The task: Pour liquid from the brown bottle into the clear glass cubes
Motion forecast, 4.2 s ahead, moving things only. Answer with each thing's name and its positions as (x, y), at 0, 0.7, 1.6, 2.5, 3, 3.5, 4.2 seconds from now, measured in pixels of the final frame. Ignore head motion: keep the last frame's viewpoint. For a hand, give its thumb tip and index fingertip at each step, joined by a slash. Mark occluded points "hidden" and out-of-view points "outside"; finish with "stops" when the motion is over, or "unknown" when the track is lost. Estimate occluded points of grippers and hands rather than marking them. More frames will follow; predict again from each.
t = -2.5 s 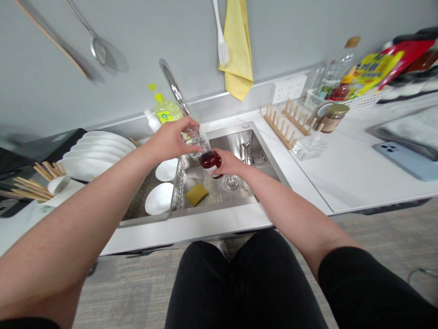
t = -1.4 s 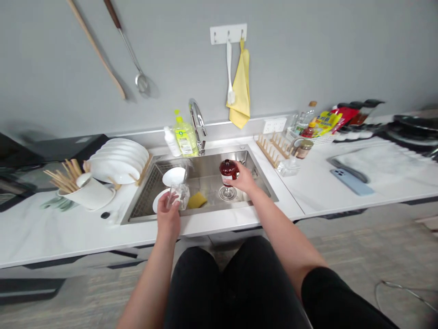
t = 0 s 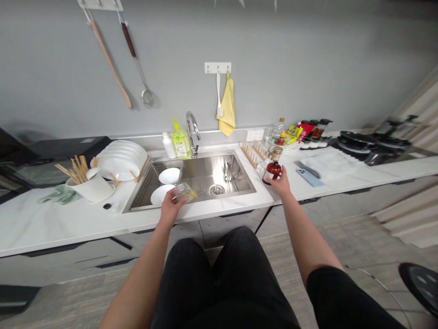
clear glass cube bottle: hidden (195, 201) (199, 201) (205, 230) (211, 242) (210, 249) (207, 255)
white pump cap with tube: (116, 207) (116, 207) (112, 210) (193, 226) (198, 236) (205, 236) (198, 241)
right hand: (268, 176)/(280, 169) (194, 211)/(197, 195) (197, 211)/(200, 198) (199, 239)/(202, 217) (200, 254)/(204, 227) (203, 262)/(208, 231) (198, 268)/(204, 234)

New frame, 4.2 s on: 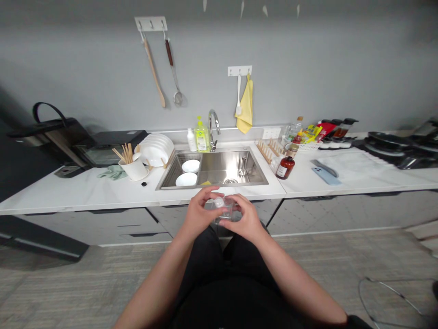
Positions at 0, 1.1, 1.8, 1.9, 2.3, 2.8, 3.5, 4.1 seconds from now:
brown bottle with white label: (285, 167) (285, 167) (285, 167) (285, 167) (285, 167) (294, 166) (297, 163) (297, 163)
clear glass cube bottle: (226, 211) (149, 176) (156, 173) stops
white pump cap with tube: (219, 203) (146, 170) hidden hidden hidden hidden hidden hidden
left hand: (229, 209)/(220, 189) (158, 175)/(147, 173) (178, 176)/(172, 173) (196, 181)/(194, 176) (205, 183)/(202, 179) (204, 182)/(202, 180) stops
right hand: (218, 222)/(223, 200) (233, 187)/(234, 186) (233, 187)/(234, 187) (234, 187)/(235, 187) (277, 173)/(296, 170) (286, 172)/(298, 168) (272, 169)/(279, 160) (275, 170)/(284, 165)

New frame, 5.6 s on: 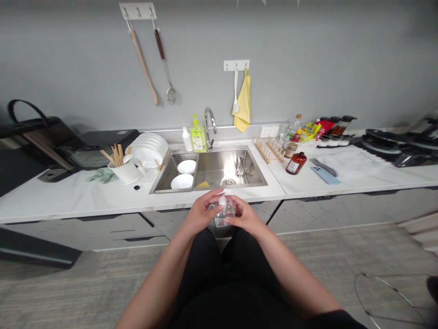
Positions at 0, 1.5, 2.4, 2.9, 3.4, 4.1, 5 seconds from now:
white pump cap with tube: (222, 200) (225, 206) (221, 206) (213, 193) (212, 192) (177, 202) (139, 195)
left hand: (225, 205)/(224, 191) (226, 217)/(224, 189) (227, 213)/(220, 189) (221, 198)/(211, 179) (218, 196)/(206, 176) (185, 206)/(176, 195) (144, 192)/(140, 194)
right hand: (223, 222)/(223, 199) (222, 229)/(226, 204) (219, 231)/(222, 206) (219, 230)/(224, 206) (220, 230)/(224, 206) (221, 221)/(226, 202) (221, 214)/(226, 198)

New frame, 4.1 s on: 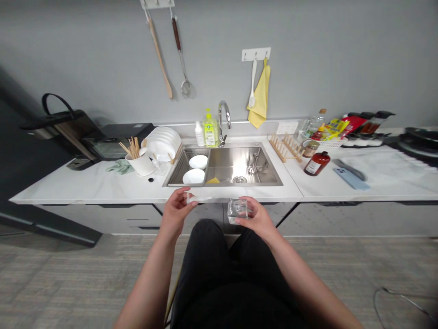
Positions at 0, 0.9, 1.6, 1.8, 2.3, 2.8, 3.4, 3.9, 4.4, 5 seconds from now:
brown bottle with white label: (317, 164) (317, 164) (317, 164) (317, 164) (317, 164) (317, 164) (314, 164) (306, 165) (253, 157) (237, 154)
clear glass cube bottle: (237, 211) (238, 205) (234, 207) (233, 209) (234, 209) (215, 191) (208, 183) (208, 181) (219, 159) (222, 147)
white pump cap with tube: (190, 197) (153, 186) stops
left hand: (198, 202)/(189, 190) (158, 184)/(154, 185) (195, 202)/(190, 192) (227, 224)/(221, 194) (239, 221)/(234, 202) (221, 199)/(212, 187) (213, 187)/(205, 179) (213, 186)/(205, 178) (222, 166)/(216, 155) (224, 152)/(221, 143)
right hand: (234, 220)/(239, 200) (234, 212)/(239, 196) (231, 215)/(235, 198) (229, 219)/(233, 199) (232, 223)/(235, 199) (301, 173)/(309, 173) (306, 165)/(320, 162) (297, 167)/(310, 164) (251, 164)/(251, 154) (234, 159)/(233, 151)

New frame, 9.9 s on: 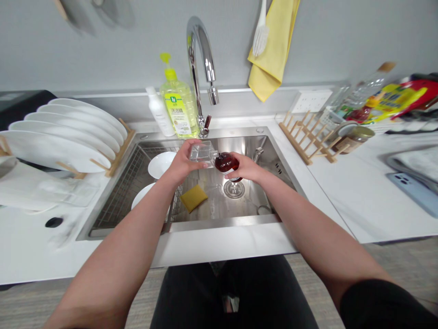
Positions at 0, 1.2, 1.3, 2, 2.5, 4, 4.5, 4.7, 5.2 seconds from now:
left hand: (209, 166)/(200, 144) (208, 166)/(200, 143) (209, 167)/(200, 143) (209, 167)/(201, 142) (209, 167)/(202, 140) (209, 166)/(191, 146) stops

